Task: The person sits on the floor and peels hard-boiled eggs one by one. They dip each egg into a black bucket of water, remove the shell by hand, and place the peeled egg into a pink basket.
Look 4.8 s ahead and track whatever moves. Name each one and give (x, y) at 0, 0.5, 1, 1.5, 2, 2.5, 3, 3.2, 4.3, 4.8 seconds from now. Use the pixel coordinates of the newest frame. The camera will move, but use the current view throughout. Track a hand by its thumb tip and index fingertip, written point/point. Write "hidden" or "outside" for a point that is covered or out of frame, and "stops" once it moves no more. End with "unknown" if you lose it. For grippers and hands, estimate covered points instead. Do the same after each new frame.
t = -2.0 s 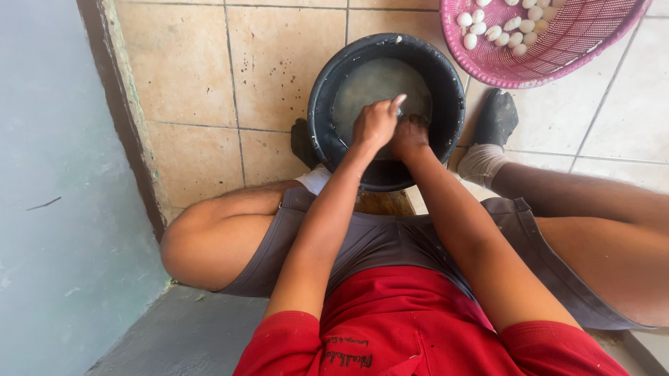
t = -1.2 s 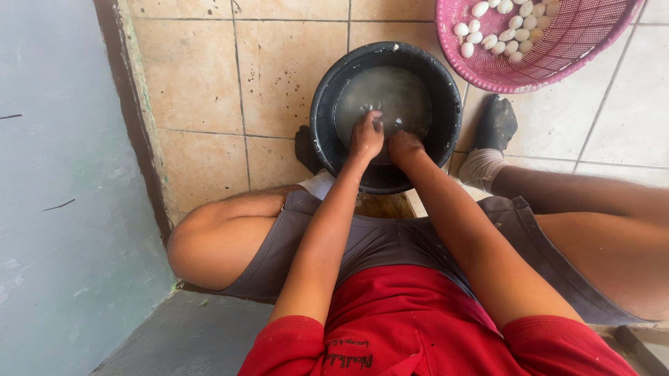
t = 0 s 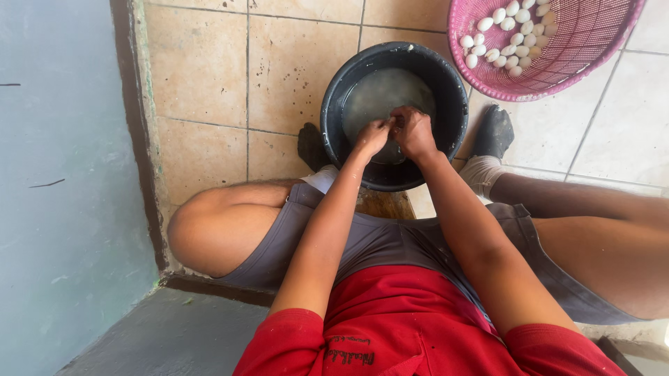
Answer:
small white boiled egg: (393, 121) (392, 108) (388, 103) (397, 99) (399, 104) (400, 106) (400, 100) (390, 97) (390, 101) (395, 103)
left hand: (393, 120)/(390, 126) (390, 109)/(393, 111) (390, 103)/(390, 98) (397, 101)/(400, 96) (396, 105)/(402, 100) (396, 108)/(402, 105) (397, 101)/(404, 93) (390, 100)/(392, 89) (387, 100)/(393, 92) (393, 105)/(398, 96)
right hand: (394, 126)/(394, 115) (396, 118)/(395, 103) (396, 111)/(397, 101) (401, 101)/(408, 103) (402, 104)/(406, 104) (406, 99)/(410, 102) (410, 94)/(410, 97) (408, 100)/(410, 93) (417, 98)/(418, 102) (404, 100)/(405, 101)

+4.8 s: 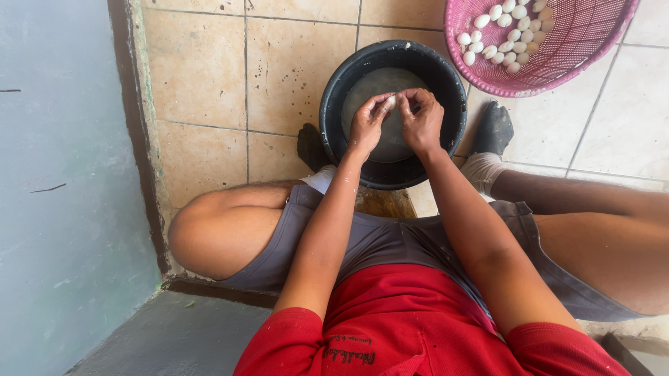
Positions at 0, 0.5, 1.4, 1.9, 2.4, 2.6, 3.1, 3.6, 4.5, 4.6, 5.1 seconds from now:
small white boiled egg: (391, 100) (388, 100) (377, 107) (372, 127) (490, 75) hidden hidden hidden hidden hidden hidden
left hand: (389, 102)/(394, 93) (385, 97)/(391, 93) (374, 104)/(382, 101) (376, 130)/(373, 132) (477, 64)/(477, 39) (434, 82)/(445, 77) (374, 146)/(378, 144) (374, 146)/(378, 143) (394, 110)/(395, 114) (391, 109)/(394, 109) (392, 105)/(392, 106)
right hand: (400, 97)/(401, 98) (408, 93)/(403, 95) (415, 97)/(416, 97) (397, 143)/(398, 139) (394, 150)/(393, 144) (392, 154)/(389, 146) (389, 152)/(390, 152) (396, 152)/(397, 150) (399, 121)/(392, 103) (397, 121)/(391, 99) (390, 117)/(396, 100)

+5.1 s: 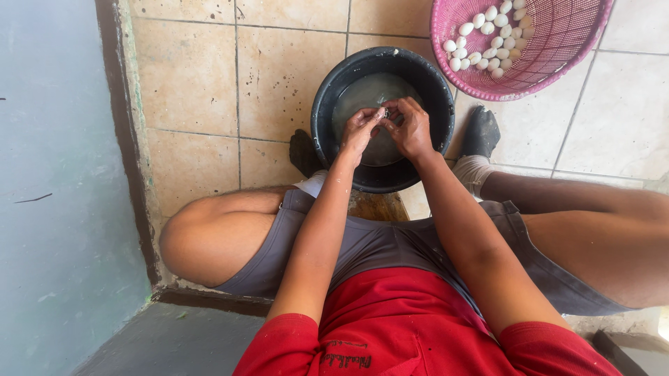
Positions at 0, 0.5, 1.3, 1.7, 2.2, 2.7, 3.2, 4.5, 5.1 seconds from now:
left hand: (382, 111)/(382, 111) (379, 111)/(383, 102) (380, 107)/(385, 102) (384, 111)/(389, 105) (377, 107)/(389, 101) (373, 107)/(376, 97) (379, 108)/(380, 100) (376, 103)/(383, 104) (371, 101)/(377, 96)
right hand: (380, 123)/(385, 105) (384, 114)/(383, 102) (391, 103)/(393, 104) (392, 103)/(395, 105) (390, 107)/(393, 106) (394, 110)/(397, 106) (388, 112)/(391, 113) (389, 109)/(391, 111) (399, 104)/(402, 104)

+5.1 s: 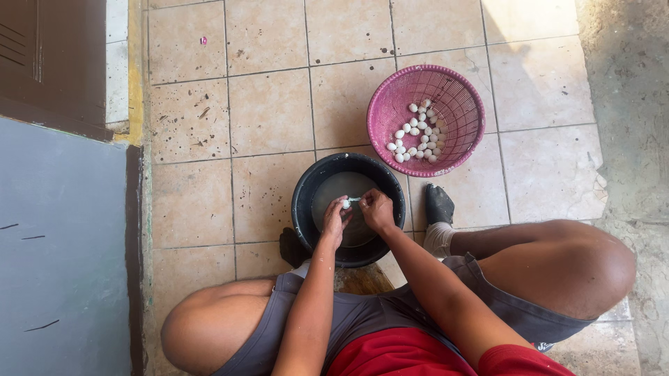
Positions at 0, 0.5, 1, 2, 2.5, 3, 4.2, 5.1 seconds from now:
small white boiled egg: (346, 204) (346, 203) (351, 202) (342, 203) (346, 203) (342, 207) (335, 228) hidden
left hand: (341, 202)/(346, 198) (343, 203)/(346, 198) (346, 201)/(354, 198) (340, 200)/(346, 201) (348, 202)/(352, 202) (344, 208)/(345, 198) (340, 233)/(342, 227) (342, 243)/(334, 227)
right hand: (362, 200)/(365, 200) (352, 207)/(355, 204) (351, 207)/(356, 206) (360, 205)/(360, 195) (353, 202)/(353, 199) (350, 203)/(352, 203) (360, 248)/(360, 233) (363, 252)/(362, 250)

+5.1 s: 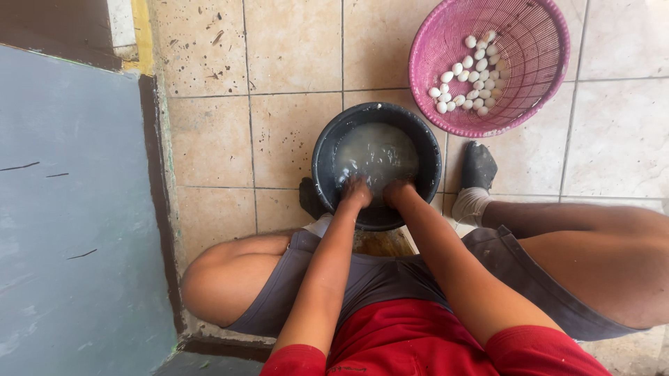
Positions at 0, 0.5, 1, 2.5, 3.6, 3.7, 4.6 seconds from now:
left hand: (370, 190)/(363, 172) (375, 201)/(381, 188) (377, 193)/(381, 189) (372, 154)/(374, 150) (377, 155)/(380, 153) (377, 155)/(386, 152) (374, 155)/(372, 146)
right hand: (391, 200)/(390, 198) (386, 189)/(388, 161) (394, 185)/(395, 184) (373, 161)/(379, 160) (380, 156)/(385, 155) (384, 151)/(387, 151) (377, 157)/(381, 155)

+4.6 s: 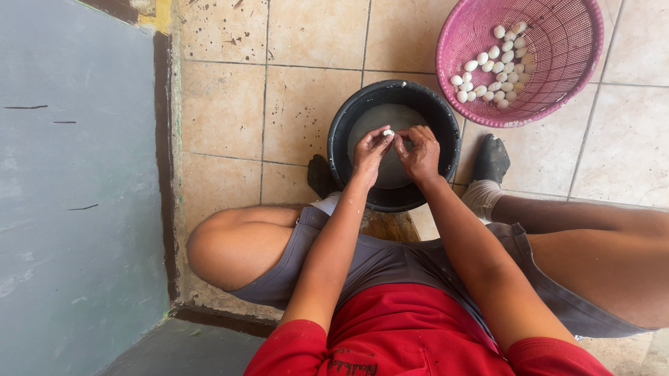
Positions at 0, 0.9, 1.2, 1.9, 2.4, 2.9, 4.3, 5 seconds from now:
small white boiled egg: (388, 134) (384, 131) (391, 133) (381, 132) (387, 130) (388, 132) (379, 151) (428, 136)
left hand: (390, 137)/(389, 126) (384, 133)/(385, 123) (389, 137)/(392, 128) (375, 127)/(387, 123) (388, 134)/(387, 126) (381, 127)/(391, 122) (386, 149)/(388, 142) (427, 127)/(434, 135)
right hand: (395, 137)/(400, 135) (412, 136)/(413, 125) (398, 133)/(400, 132) (407, 125)/(406, 127) (393, 133)/(397, 133) (397, 135)/(396, 137) (404, 149)/(408, 137) (399, 187)/(399, 182)

